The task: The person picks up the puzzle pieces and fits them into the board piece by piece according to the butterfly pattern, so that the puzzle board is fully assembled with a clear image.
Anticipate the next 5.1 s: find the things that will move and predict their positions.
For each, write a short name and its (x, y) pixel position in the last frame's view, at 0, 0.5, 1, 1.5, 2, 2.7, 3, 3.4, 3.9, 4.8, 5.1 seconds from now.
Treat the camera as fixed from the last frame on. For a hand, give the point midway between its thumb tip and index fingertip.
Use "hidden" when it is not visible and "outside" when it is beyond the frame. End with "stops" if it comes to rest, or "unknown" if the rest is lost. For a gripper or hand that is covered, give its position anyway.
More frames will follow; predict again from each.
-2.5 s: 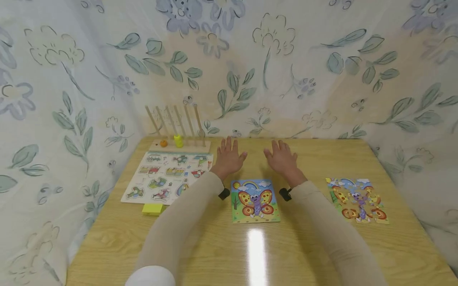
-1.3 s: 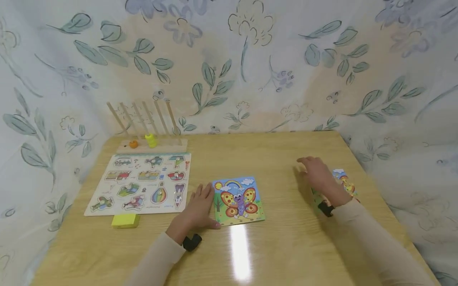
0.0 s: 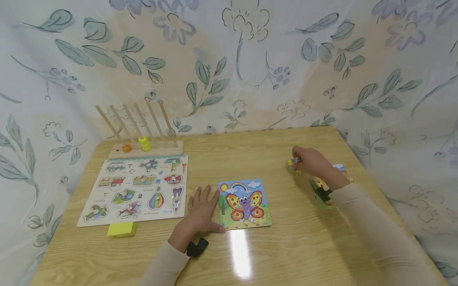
sun corner puzzle piece: (293, 164) (230, 175) (228, 186) stops
right hand: (295, 164) (231, 177) (229, 187) (231, 190) (229, 186) (230, 184) stops

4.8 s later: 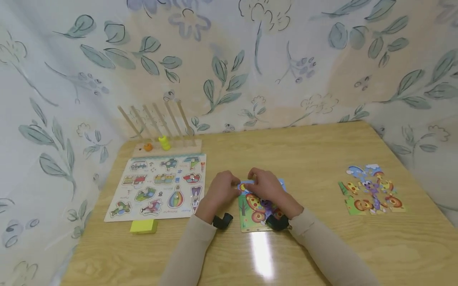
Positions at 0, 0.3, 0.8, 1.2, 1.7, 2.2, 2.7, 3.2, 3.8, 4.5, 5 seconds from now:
tree and wing puzzle piece: (349, 188) (349, 188) (349, 188) (349, 188) (349, 188) (349, 188) (347, 187) (343, 185) (279, 184) (247, 200) (247, 200)
right hand: (248, 183) (248, 183) (248, 183) (247, 183) (255, 175) (378, 172) (355, 184) (348, 192) (284, 183) (253, 199) (255, 197)

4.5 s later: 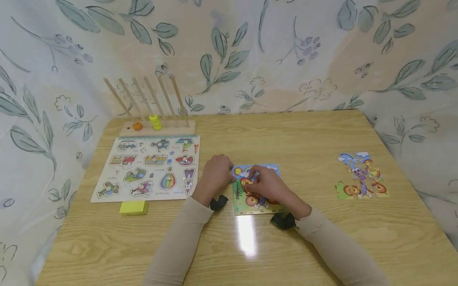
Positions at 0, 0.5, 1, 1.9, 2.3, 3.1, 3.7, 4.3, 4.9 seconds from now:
green grass corner puzzle piece: (347, 191) (347, 191) (347, 191) (347, 191) (340, 187) (338, 181) (333, 172) (328, 172) (250, 199)
right hand: (248, 184) (250, 182) (252, 179) (358, 190) (347, 192) (348, 187) (336, 177) (330, 174) (253, 197)

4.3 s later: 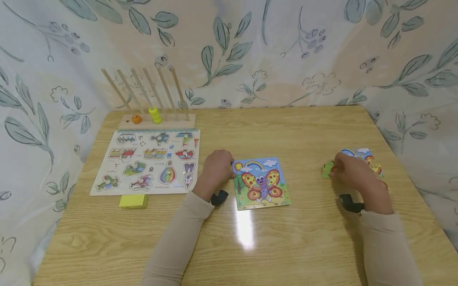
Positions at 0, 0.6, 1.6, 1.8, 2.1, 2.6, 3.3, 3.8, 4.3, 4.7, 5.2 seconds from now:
green grass corner puzzle piece: (330, 169) (251, 195) (243, 197) (244, 197) stops
rainbow puzzle piece: (348, 153) (348, 153) (348, 153) (348, 153) (348, 153) (348, 155) (347, 154) (347, 153) (347, 154) (346, 153) (338, 153)
right hand: (331, 171) (254, 193) (251, 193) (251, 192) (261, 185) (357, 150) (352, 155) (351, 154) (354, 155) (355, 155) (348, 148)

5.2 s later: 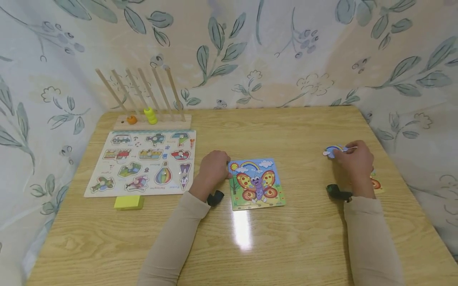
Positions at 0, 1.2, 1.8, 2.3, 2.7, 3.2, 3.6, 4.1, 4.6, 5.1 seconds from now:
rainbow puzzle piece: (333, 152) (251, 166) stops
butterfly face puzzle piece: hidden hidden hidden hidden hidden hidden (352, 166) (346, 162) (342, 159) (338, 158)
right hand: (342, 147) (260, 165) (259, 163) (260, 161) (260, 160) (287, 149) (357, 160) (351, 167) (346, 159) (340, 161)

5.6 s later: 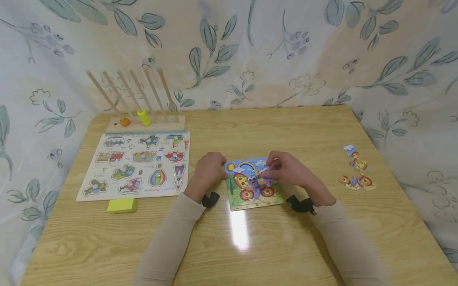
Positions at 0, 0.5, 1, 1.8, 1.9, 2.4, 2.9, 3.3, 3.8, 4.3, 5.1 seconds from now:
butterfly face puzzle piece: (258, 174) (254, 178) (253, 177) (252, 179) stops
butterfly lower body puzzle piece: (351, 183) (351, 183) (351, 183) (351, 183) (351, 183) (351, 183) (351, 183) (351, 183) (345, 176) (322, 161) (317, 163)
right hand: (268, 171) (256, 179) (254, 178) (252, 180) (252, 180) (254, 177) (268, 166) (351, 174) (349, 182) (323, 166) (326, 170)

